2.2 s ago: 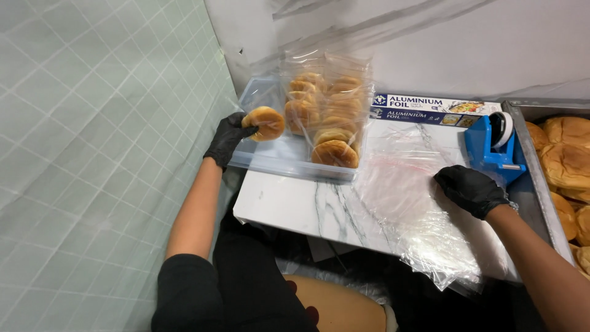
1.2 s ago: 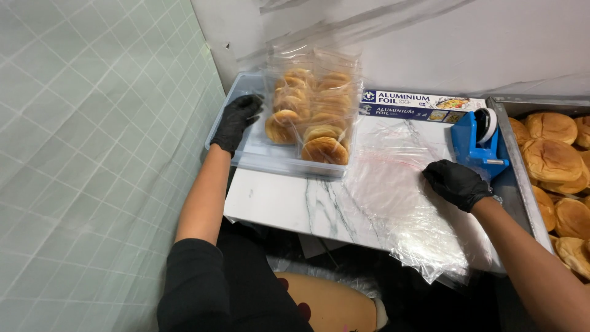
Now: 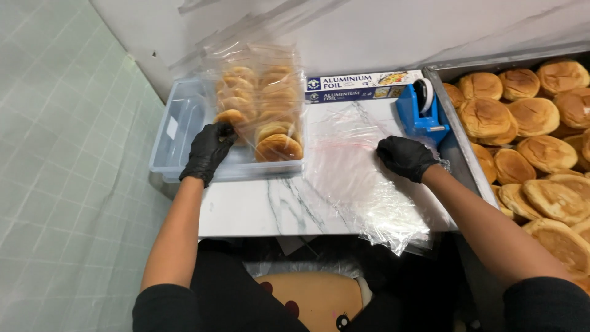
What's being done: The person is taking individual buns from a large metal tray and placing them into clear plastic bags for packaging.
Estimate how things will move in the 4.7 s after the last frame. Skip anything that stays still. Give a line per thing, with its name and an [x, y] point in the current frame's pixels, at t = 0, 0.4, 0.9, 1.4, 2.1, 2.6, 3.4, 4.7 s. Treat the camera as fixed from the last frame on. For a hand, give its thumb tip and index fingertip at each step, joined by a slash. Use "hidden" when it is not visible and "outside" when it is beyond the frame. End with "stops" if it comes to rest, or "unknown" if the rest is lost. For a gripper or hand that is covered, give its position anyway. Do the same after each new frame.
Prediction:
large golden bun: [485, 118] [485, 118] [485, 118] [488, 110] [535, 115] [558, 144] stops
left hand: [238, 134]/[232, 130] [237, 123]/[240, 113] [381, 176]/[384, 141] [378, 174]/[382, 144] [376, 174]/[381, 145] [376, 174]/[382, 145] [375, 174]/[380, 144] [363, 165]/[371, 147]
right hand: [379, 159]/[378, 150] [380, 157]/[381, 159] [412, 115]/[412, 111] [489, 102]/[509, 84] [516, 131]/[546, 100] [544, 163]/[565, 131] outside outside

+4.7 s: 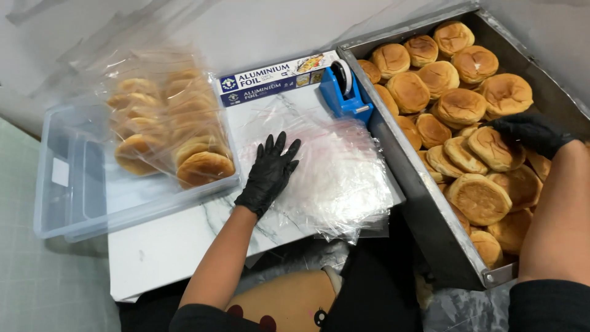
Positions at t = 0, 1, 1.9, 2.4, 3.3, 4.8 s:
clear plastic bag: hidden [296, 153] [300, 169] [305, 166] [292, 155] [303, 168]
left hand: [296, 162]/[300, 142] [271, 143]/[248, 112] [274, 138]/[279, 147] [287, 149]/[285, 142] [249, 143]/[232, 120] [280, 142]/[280, 148]
right hand: [544, 118]/[554, 105] [311, 119]/[307, 123] [305, 125]/[303, 126] [317, 114]/[313, 112] [315, 128]/[315, 90] [312, 128]/[321, 130]

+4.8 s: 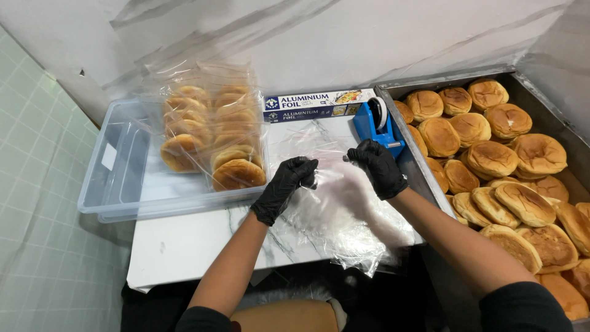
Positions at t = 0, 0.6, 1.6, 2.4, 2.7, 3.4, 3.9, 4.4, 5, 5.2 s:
golden bun with creased top: [525, 204] [525, 204] [525, 204] [520, 201] [517, 204] [537, 177] [373, 125] [354, 132] [353, 132] [348, 132]
clear plastic bag: [334, 189] [330, 190] [344, 204] [340, 203] [340, 201] [337, 198] [339, 197] stops
left hand: [317, 161]/[315, 167] [302, 156]/[304, 158] [319, 169]/[322, 169] [318, 166]/[322, 167] [313, 167]/[317, 167] [310, 166]/[315, 166] [313, 160]/[319, 158] [308, 163]/[312, 162] [315, 163]/[321, 164] [313, 163]/[321, 166]
right hand: [349, 153]/[357, 157] [351, 147]/[350, 152] [429, 129]/[429, 125] [503, 181]/[526, 179] [503, 189]/[533, 183] [526, 174]/[553, 163] [370, 114]/[377, 103] [351, 133]/[360, 103] [357, 124]/[361, 108] [354, 130]/[361, 109]

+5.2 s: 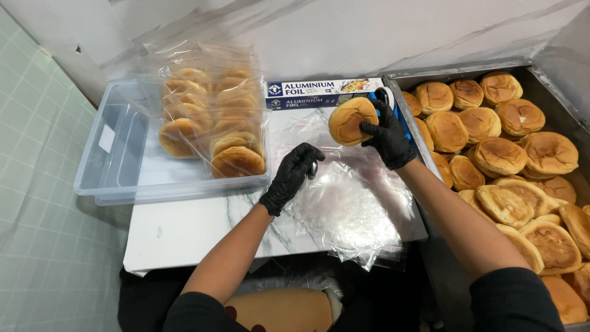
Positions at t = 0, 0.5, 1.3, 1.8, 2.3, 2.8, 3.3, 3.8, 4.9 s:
golden bun with creased top: [352, 121] [343, 127] [337, 134] [339, 146] [332, 163] [328, 180] [325, 187] [353, 123] [316, 147]
clear plastic bag: [341, 184] [342, 187] [337, 183] [336, 182] [333, 183] [330, 185] [328, 187] [351, 128] [324, 141]
left hand: [315, 152]/[322, 155] [318, 154]/[325, 160] [312, 151]/[318, 159] [314, 150]/[316, 161] [308, 149]/[309, 156] [309, 148]/[309, 157] [309, 147]/[311, 157] [312, 147]/[303, 133] [319, 147]/[316, 133]
right hand: [359, 120]/[367, 98] [354, 125]/[360, 110] [344, 141]/[343, 115] [340, 153]/[342, 134] [336, 169]/[329, 149] [328, 173]/[322, 161] [331, 190]/[324, 179] [362, 123]/[362, 108] [337, 142]/[340, 139]

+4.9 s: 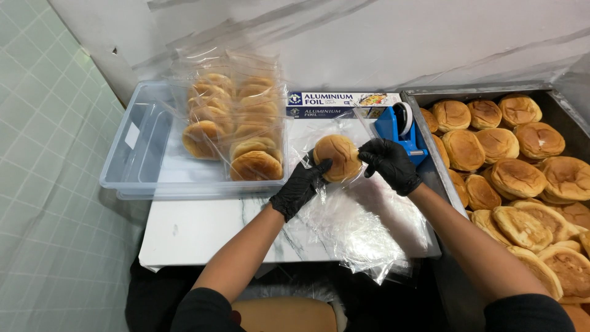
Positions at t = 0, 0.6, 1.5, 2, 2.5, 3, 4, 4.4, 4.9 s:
golden bun with creased top: [336, 158] [335, 160] [329, 167] [328, 168] [328, 170] [328, 170] [331, 168] [331, 165] [331, 163]
clear plastic bag: [343, 152] [345, 155] [344, 161] [343, 162] [344, 164] [344, 164] [346, 161] [344, 156] [344, 155]
right hand: [356, 154]/[359, 151] [366, 156]/[365, 138] [365, 151]/[360, 144] [359, 161]/[352, 150] [358, 164]/[349, 150] [363, 156]/[357, 152] [374, 139]/[359, 140] [433, 128]/[379, 134] [390, 174]/[377, 155]

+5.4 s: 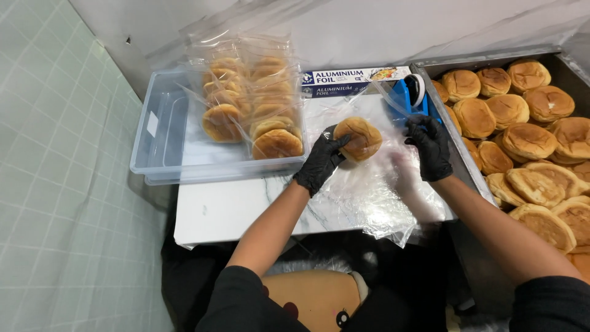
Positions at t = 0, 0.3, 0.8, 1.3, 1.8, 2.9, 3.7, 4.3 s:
golden bun with creased top: [357, 139] [359, 136] [374, 143] [377, 153] [373, 150] [378, 151] [376, 146] [365, 131]
clear plastic bag: [371, 127] [375, 121] [385, 130] [377, 139] [374, 134] [376, 135] [372, 128] [359, 113]
left hand: [352, 132]/[347, 121] [353, 133]/[348, 119] [361, 136]/[360, 124] [368, 135]/[371, 123] [362, 125]/[364, 119] [335, 120]/[351, 117] [377, 159]/[373, 134] [363, 139]/[356, 122]
right hand: [409, 124]/[411, 121] [399, 133]/[394, 123] [398, 129]/[387, 128] [398, 128]/[386, 125] [396, 128]/[399, 131] [402, 127]/[401, 130] [407, 125]/[404, 128] [407, 126]/[401, 131]

